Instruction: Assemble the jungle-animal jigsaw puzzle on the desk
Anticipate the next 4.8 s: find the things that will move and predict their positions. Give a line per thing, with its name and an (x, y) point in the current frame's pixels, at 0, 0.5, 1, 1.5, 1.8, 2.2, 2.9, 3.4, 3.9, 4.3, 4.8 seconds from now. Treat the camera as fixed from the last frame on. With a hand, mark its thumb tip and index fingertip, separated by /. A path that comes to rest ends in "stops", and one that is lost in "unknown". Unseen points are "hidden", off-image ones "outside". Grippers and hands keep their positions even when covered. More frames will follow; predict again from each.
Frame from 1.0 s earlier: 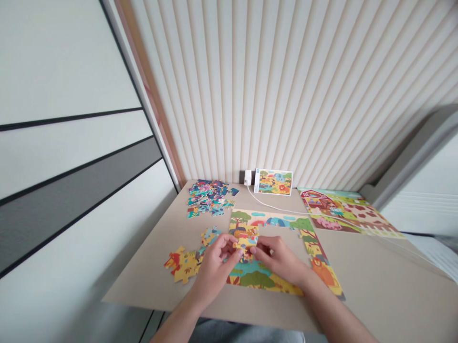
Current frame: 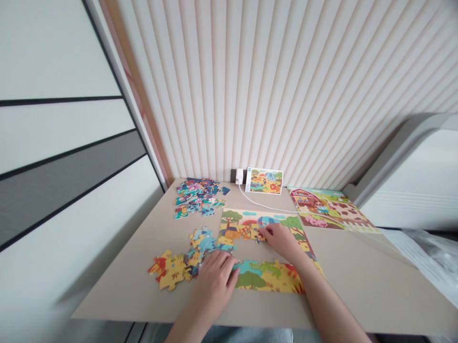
left hand: (234, 269)/(238, 267) (233, 269)/(237, 270) (234, 269)/(237, 270) (233, 269)/(237, 270) (233, 269)/(237, 270) (233, 269)/(236, 270) (233, 269)/(237, 269) (230, 285)/(236, 280) (174, 281)/(172, 254) (172, 277)/(169, 253) (191, 275)/(195, 253)
right hand: (261, 228)/(266, 241) (260, 228)/(265, 240) (259, 227)/(264, 238) (259, 228)/(266, 237) (260, 229)/(269, 234) (262, 228)/(265, 232) (260, 238)/(258, 225) (295, 239)/(292, 234) (318, 250)/(316, 248) stops

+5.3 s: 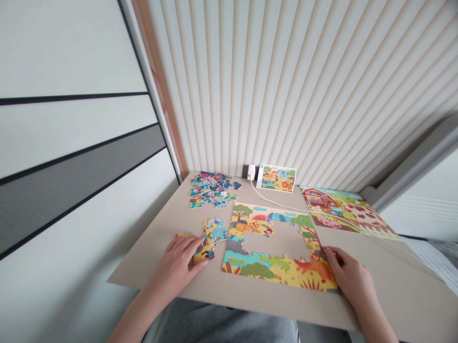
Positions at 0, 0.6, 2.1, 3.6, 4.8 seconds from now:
blue elephant body puzzle piece: (218, 231) (227, 240) (269, 255) (279, 226) (295, 231)
left hand: (204, 258)/(206, 241) (216, 241)/(225, 233) (261, 257)/(260, 251) (258, 276)/(264, 272) (258, 276)/(264, 271)
right hand: (326, 251)/(324, 251) (326, 252)/(325, 250) (278, 256)/(280, 270) (287, 227)/(291, 236) (304, 232)/(305, 239)

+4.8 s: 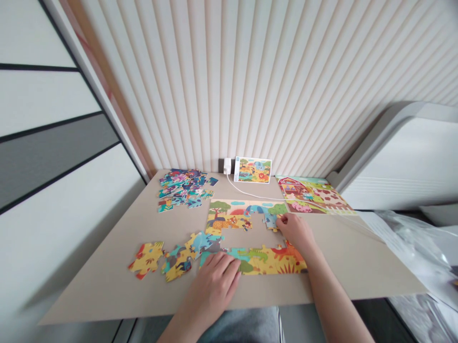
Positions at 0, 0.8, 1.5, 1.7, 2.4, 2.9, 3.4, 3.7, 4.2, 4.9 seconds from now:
blue elephant trunk puzzle piece: (201, 242) (201, 242) (201, 242) (201, 242) (227, 242) (258, 221) stops
left hand: (237, 272)/(243, 265) (237, 272)/(243, 266) (237, 275)/(242, 271) (215, 265)/(221, 256) (221, 253)/(221, 233) (246, 256)/(245, 237) (243, 264)/(247, 257) stops
right hand: (280, 220)/(282, 226) (274, 221)/(276, 217) (286, 212)/(285, 216) (285, 212)/(284, 217) (268, 223)/(265, 230) (268, 217)/(268, 227) (265, 212)/(261, 216) (262, 213)/(261, 215) (259, 225)/(256, 223) (260, 226)/(255, 221)

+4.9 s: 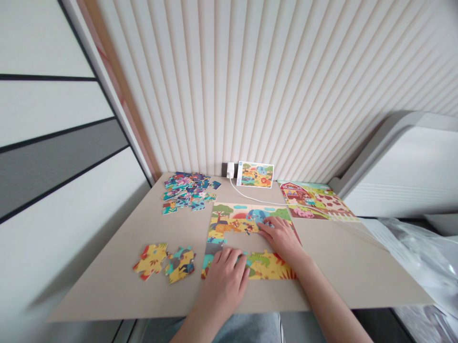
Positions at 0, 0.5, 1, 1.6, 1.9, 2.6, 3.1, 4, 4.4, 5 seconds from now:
red lion puzzle piece: (145, 254) (145, 254) (145, 254) (145, 254) (145, 254) (145, 254) (145, 254) (150, 259) (152, 258) (161, 261)
yellow grass puzzle piece: (152, 260) (152, 260) (152, 260) (152, 260) (152, 260) (156, 256) (162, 258) (138, 252) (129, 252) (130, 254)
left hand: (245, 267)/(249, 261) (245, 268)/(250, 261) (244, 268)/(249, 262) (246, 268)/(249, 262) (218, 278)/(226, 267) (151, 268)/(152, 251) (149, 266)/(149, 250) (143, 258)/(135, 245) (141, 261)/(139, 250) (168, 269)/(163, 253)
right hand: (262, 230)/(257, 225) (263, 231)/(257, 226) (264, 231)/(257, 228) (271, 231)/(271, 239) (293, 237)/(289, 237) (307, 249)/(305, 242) (306, 249)/(304, 244) stops

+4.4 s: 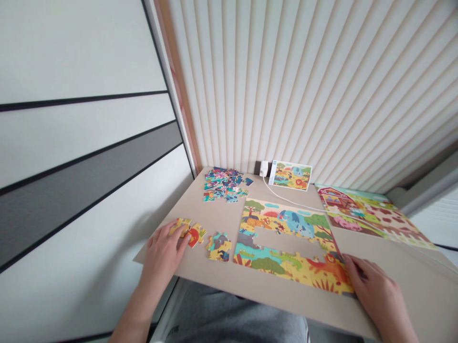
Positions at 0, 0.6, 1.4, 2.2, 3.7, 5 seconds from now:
red lion puzzle piece: (195, 235) (201, 240) (202, 235) (201, 224) (249, 237) (309, 250)
left hand: (187, 235)/(185, 227) (206, 247)/(203, 234) (206, 241)/(203, 225) (201, 231)/(203, 226) (246, 245)/(242, 229) (312, 260)/(306, 243)

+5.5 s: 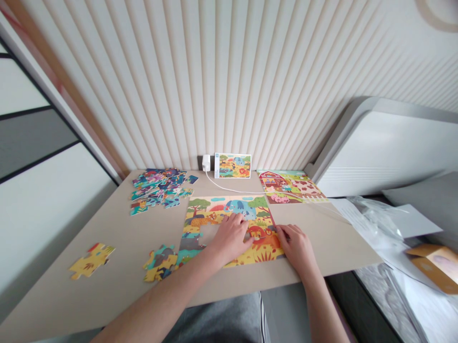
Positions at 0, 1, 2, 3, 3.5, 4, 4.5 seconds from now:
yellow and navy puzzle piece: (162, 266) (162, 266) (162, 266) (162, 266) (162, 268) (158, 258) (141, 251)
left hand: (254, 238)/(250, 229) (253, 236)/(253, 229) (261, 246)/(261, 236) (150, 282)/(154, 251) (151, 278)/(158, 254) (148, 269)/(142, 248) (150, 267)/(146, 249)

